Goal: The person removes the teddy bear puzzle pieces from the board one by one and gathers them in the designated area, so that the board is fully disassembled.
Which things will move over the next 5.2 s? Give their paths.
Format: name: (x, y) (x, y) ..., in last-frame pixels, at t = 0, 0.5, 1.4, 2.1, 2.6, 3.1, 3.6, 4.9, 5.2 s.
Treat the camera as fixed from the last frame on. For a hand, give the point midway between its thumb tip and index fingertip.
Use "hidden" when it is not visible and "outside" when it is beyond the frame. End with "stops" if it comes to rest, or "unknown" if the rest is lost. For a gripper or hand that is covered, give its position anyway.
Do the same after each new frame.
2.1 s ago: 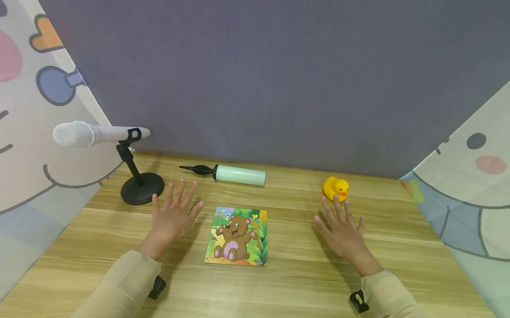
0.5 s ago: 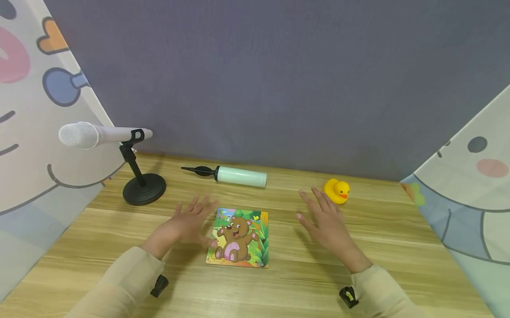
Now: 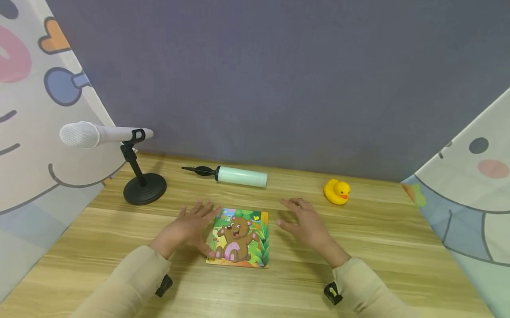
teddy bear puzzle board: (238, 238) (238, 238) (249, 241) stops
green and orange puzzle piece with yellow butterfly: (258, 220) (258, 220) (258, 220) (258, 220) (258, 220) (270, 220) (270, 221) (310, 221) (312, 222)
left hand: (214, 235) (213, 240) (224, 243) stops
right hand: (278, 214) (261, 224) (269, 229) (270, 230) (270, 231) (270, 231) (273, 230) (314, 226) (318, 228)

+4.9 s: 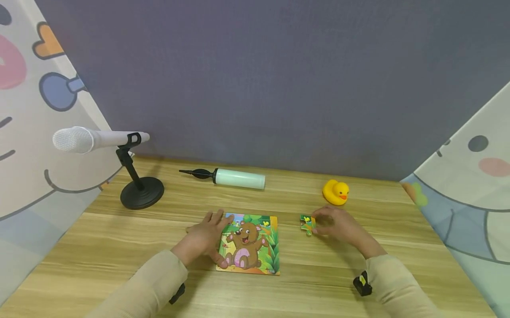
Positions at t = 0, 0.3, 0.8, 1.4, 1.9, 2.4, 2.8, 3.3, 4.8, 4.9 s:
puzzle piece with bear paw and leaves: (266, 243) (266, 243) (266, 243) (266, 243) (266, 243) (267, 243) (266, 241) (266, 241) (272, 237) (276, 236)
right hand: (313, 228) (317, 230) (316, 230) (294, 236) (270, 247) (269, 249) (270, 249) (271, 249) (278, 242) (282, 241)

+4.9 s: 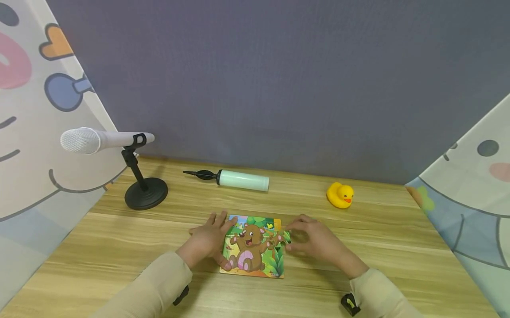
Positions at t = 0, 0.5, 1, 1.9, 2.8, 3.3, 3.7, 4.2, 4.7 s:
puzzle piece with bear paw and leaves: (280, 238) (316, 229) (337, 229) stops
right hand: (286, 244) (323, 233) (344, 235) (346, 236) (312, 242) (286, 256) (274, 266) (272, 272) (273, 271)

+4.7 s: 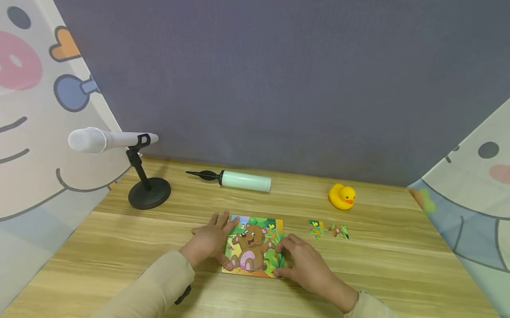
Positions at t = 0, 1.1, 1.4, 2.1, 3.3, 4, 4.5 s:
light green leafy corner puzzle piece: (273, 261) (274, 253) (277, 250) (317, 242) (362, 234) stops
right hand: (275, 271) (275, 260) (281, 257) (324, 248) (371, 242) (360, 239) (323, 239)

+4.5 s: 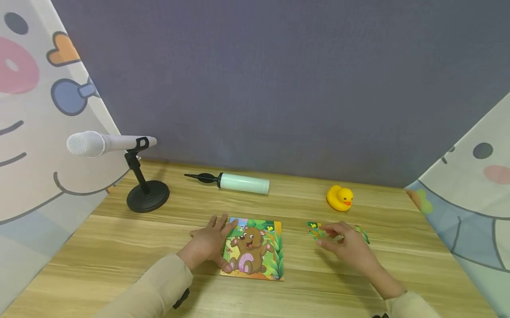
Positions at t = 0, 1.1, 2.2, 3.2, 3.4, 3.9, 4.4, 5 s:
puzzle piece with bear forehead and ear: (255, 230) (255, 230) (255, 228) (258, 227) (257, 226) (259, 226) (275, 225) (314, 247)
right hand: (321, 240) (263, 238) (258, 236) (262, 233) (261, 231) (261, 231) (279, 230) (319, 254)

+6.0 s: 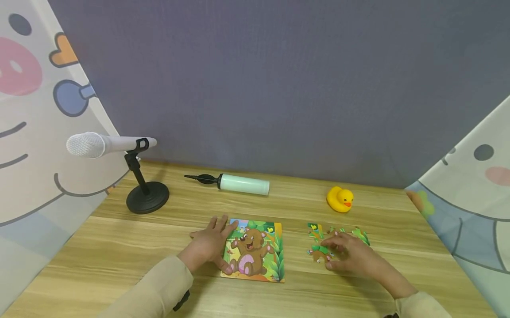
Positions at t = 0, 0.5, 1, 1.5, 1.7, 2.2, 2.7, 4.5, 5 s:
brown puzzle piece with bear chest: (253, 249) (253, 249) (253, 249) (254, 249) (254, 248) (255, 247) (262, 244) (345, 258) (346, 258)
right hand: (325, 261) (299, 243) (265, 250) (258, 253) (258, 254) (258, 253) (266, 249) (355, 265) (351, 264)

